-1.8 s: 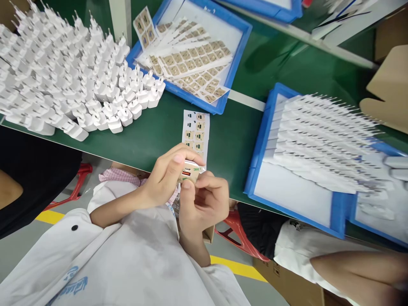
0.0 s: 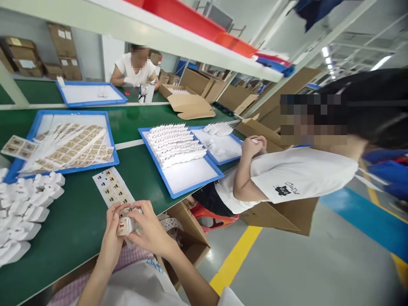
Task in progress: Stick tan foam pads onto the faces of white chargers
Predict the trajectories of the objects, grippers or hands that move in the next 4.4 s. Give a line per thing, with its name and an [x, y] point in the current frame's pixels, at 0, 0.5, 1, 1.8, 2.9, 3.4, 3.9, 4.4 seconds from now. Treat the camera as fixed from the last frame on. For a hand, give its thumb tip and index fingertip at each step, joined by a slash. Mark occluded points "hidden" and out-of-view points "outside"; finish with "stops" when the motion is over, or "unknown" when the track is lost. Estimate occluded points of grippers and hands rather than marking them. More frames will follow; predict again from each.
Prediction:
white charger: [126, 224] [173, 172] [169, 170] [163, 175] hidden hidden hidden hidden
white charger: hidden hidden hidden hidden [59, 184] [57, 187] [75, 246] [84, 263]
tan foam pad: hidden hidden hidden [112, 187] [112, 205] [110, 201] [97, 230] [99, 253]
left hand: [116, 209]/[121, 205] [101, 212]/[104, 208] [105, 196]/[105, 185] [111, 198]/[111, 187] [81, 194]/[89, 181] [76, 194]/[85, 193] [77, 269]/[79, 231] [99, 277]/[89, 241]
right hand: [126, 232]/[122, 215] [170, 174]/[172, 170] [161, 169]/[167, 166] [113, 191]/[110, 191] [112, 205]/[118, 211] [112, 204]/[117, 207] [96, 236]/[109, 244] [100, 256]/[111, 264]

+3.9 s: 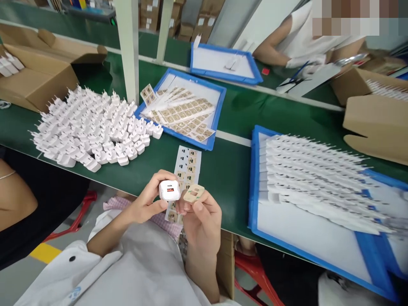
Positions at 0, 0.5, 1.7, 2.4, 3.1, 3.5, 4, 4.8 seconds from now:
white charger: [170, 190] [174, 208] [175, 211] [177, 208] [169, 197] [172, 194] [173, 194] [202, 202]
tan foam pad: [194, 194] [186, 212] [181, 214] [181, 210] [170, 199] [172, 195] [175, 195] hidden
left hand: [167, 206]/[174, 180] [179, 228]/[187, 197] [185, 236]/[188, 201] [186, 231]/[189, 197] [169, 199]/[177, 192] [161, 192]/[183, 188] [169, 216]/[171, 177] [192, 201]/[204, 194]
right hand: [196, 200]/[194, 212] [192, 217]/[191, 230] [185, 220]/[188, 234] [185, 216]/[188, 231] [173, 203]/[181, 221] [173, 191]/[179, 207] [172, 182]/[184, 200] [212, 205]/[196, 195]

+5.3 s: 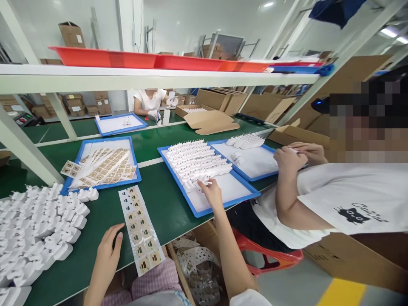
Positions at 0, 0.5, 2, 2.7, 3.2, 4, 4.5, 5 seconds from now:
white charger: [204, 183] [198, 186] [198, 192] hidden hidden hidden hidden hidden
white charger: hidden hidden [92, 197] [92, 197] [92, 197] [111, 208] [122, 267] [119, 268]
tan foam pad: hidden hidden hidden [132, 209] [134, 210] [143, 209] [139, 259] [138, 257]
left hand: [121, 231]/[125, 226] [154, 207]/[163, 202] [147, 209]/[148, 204] [132, 217]/[133, 206] [131, 219]/[131, 202] [113, 215]/[111, 207] [135, 288]/[131, 247] [134, 278]/[126, 250]
right hand: [198, 180]/[206, 180] [196, 190]/[196, 182] [203, 191]/[199, 186] [134, 210]/[134, 213] [140, 211]/[142, 215] [145, 213]/[150, 216] [140, 261]/[149, 276] [138, 260]/[146, 275]

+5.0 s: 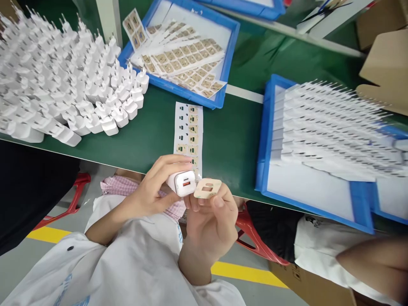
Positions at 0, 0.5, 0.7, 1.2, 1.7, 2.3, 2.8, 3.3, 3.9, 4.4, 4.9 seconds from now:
white charger: [182, 183] [177, 195] [177, 197] [175, 197] [175, 197] [177, 196] [173, 184] [167, 170] [163, 161] [245, 172] [344, 163]
tan foam pad: [208, 188] [194, 200] [188, 202] [184, 200] [184, 199] [184, 196] [177, 186] [168, 171] [163, 162] hidden hidden
left hand: [188, 200]/[193, 169] [178, 215]/[194, 184] [178, 222]/[195, 188] [177, 224]/[194, 188] [178, 223]/[194, 188] [181, 220]/[195, 187] [180, 200]/[185, 177] [144, 169]/[176, 167] [156, 157]/[167, 157] [191, 167]/[206, 153] [171, 156]/[175, 152]
right hand: [214, 193]/[208, 209] [201, 204]/[200, 221] [197, 207]/[195, 222] [192, 205]/[192, 220] [191, 204]/[193, 218] [190, 201]/[194, 216] [185, 188]/[193, 202] [173, 164]/[178, 172] [167, 166]/[173, 167] [253, 171]/[247, 159] [346, 148]/[326, 155]

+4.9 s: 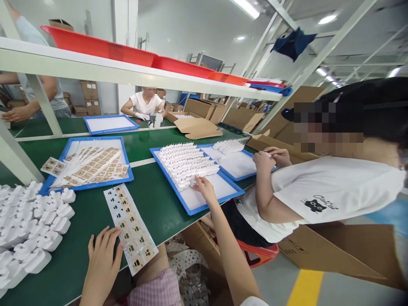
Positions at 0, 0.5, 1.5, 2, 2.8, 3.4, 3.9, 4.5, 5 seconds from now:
white charger: [198, 181] [187, 183] hidden hidden hidden hidden hidden hidden hidden
white charger: hidden hidden hidden hidden [49, 244] [91, 273] [103, 281] stops
tan foam pad: hidden hidden [130, 211] [129, 223] [127, 234] [115, 263] [114, 276] stops
white backing sheet of foam pads: [129, 226] [129, 226] [127, 220] [127, 223] [116, 223] stops
left hand: [119, 241]/[123, 234] [120, 209]/[120, 195] [126, 220]/[127, 214] [127, 225]/[128, 211] [44, 269]/[66, 252] [102, 281]/[87, 257] outside/[111, 256] [106, 304]/[114, 255] [106, 301]/[114, 255]
right hand: [194, 174]/[194, 179] [162, 178]/[158, 175] [130, 212]/[128, 214] [131, 219]/[136, 223] [129, 236]/[135, 237] [118, 255]/[126, 270] [116, 270]/[126, 290] stops

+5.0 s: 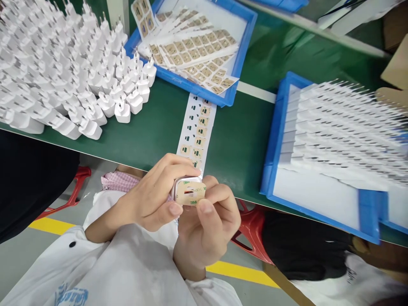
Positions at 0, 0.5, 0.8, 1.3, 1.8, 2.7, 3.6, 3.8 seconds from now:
white charger: [185, 190] [187, 190] [184, 186] [181, 191] [179, 192] [176, 184] [173, 171] [175, 172]
tan foam pad: [191, 193] [192, 193] [195, 199] [189, 196] [188, 196] [179, 185] [174, 172] [176, 173]
left hand: [187, 215]/[208, 177] [188, 215]/[209, 178] [185, 213]/[205, 178] [184, 223]/[202, 179] [180, 223]/[200, 180] [183, 203]/[194, 177] [160, 188]/[181, 164] [164, 188]/[183, 164]
right hand: [201, 193]/[198, 213] [204, 195]/[198, 213] [208, 200]/[201, 215] [201, 200]/[194, 214] [197, 199]/[191, 213] [183, 188]/[185, 201] [172, 160]/[178, 164] [184, 157]/[183, 167]

